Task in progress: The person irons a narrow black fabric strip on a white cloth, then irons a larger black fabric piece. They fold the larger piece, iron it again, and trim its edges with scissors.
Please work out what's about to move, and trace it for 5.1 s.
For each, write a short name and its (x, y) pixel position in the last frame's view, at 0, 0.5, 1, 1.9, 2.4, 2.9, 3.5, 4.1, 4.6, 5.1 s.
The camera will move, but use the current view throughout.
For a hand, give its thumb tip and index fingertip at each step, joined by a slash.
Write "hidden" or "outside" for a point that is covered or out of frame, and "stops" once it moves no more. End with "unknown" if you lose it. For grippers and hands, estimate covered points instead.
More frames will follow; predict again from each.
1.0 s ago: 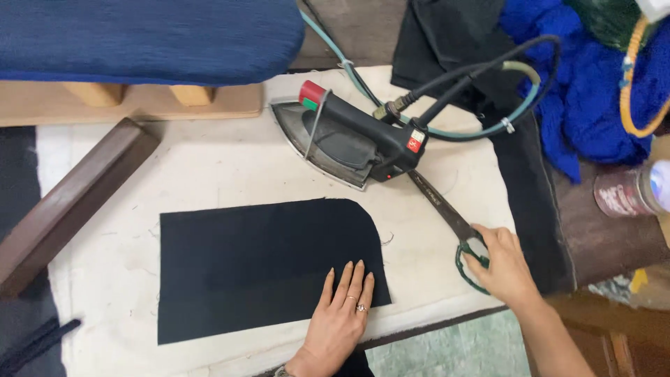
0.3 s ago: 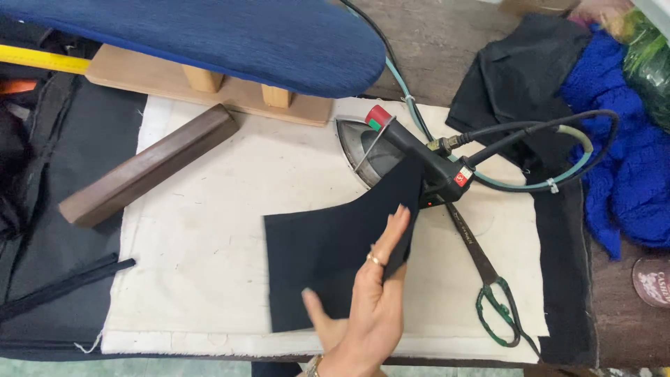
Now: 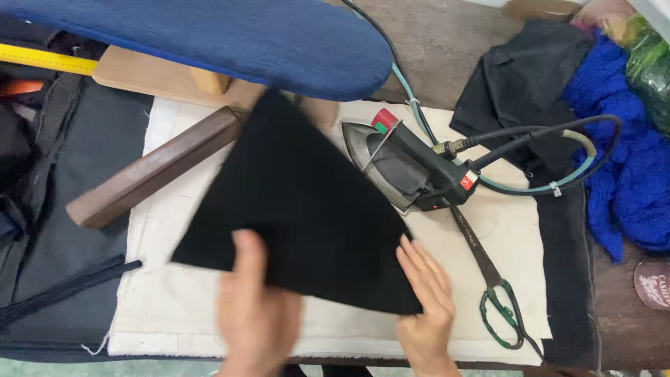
black fabric piece with a rounded corner: (293, 215) (309, 247) (300, 271) (341, 262) (292, 272) (277, 261) stops
green-handled tailor scissors: (487, 269) (487, 269) (487, 269) (487, 269) (487, 269) (493, 273) (490, 287) (302, 370) outside (263, 345)
left hand: (261, 239)/(269, 208) (213, 265)/(205, 247) (213, 275)/(204, 276) (239, 310)/(245, 304) (223, 241)/(223, 246) (247, 234)/(247, 206) (339, 257)/(349, 218) (342, 283)/(369, 265) (351, 290)/(378, 276) (346, 285)/(374, 275)
right hand: (391, 297)/(386, 269) (374, 306)/(359, 289) (316, 348)/(308, 338) (447, 238)/(458, 226) (387, 226)/(395, 234) (490, 307)/(501, 275) (482, 326)/(500, 303) (302, 357)/(274, 365) outside/(217, 372) (260, 343)/(226, 341)

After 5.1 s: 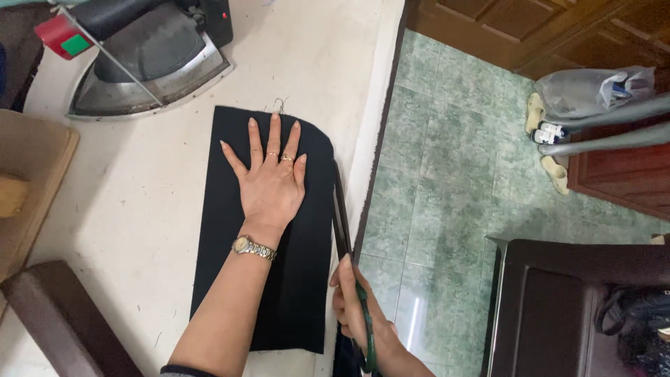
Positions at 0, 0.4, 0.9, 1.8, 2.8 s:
green-handled tailor scissors: (347, 251) (339, 257) (335, 249) (352, 247) (354, 231)
left hand: (304, 157)/(299, 124) (303, 159)/(296, 126) (316, 163)/(295, 123) (317, 164)/(295, 125) unknown
right hand: (345, 255)/(336, 289) (344, 264)/(331, 297) (335, 257)/(327, 286) (355, 252)/(352, 281) (344, 234)/(353, 262)

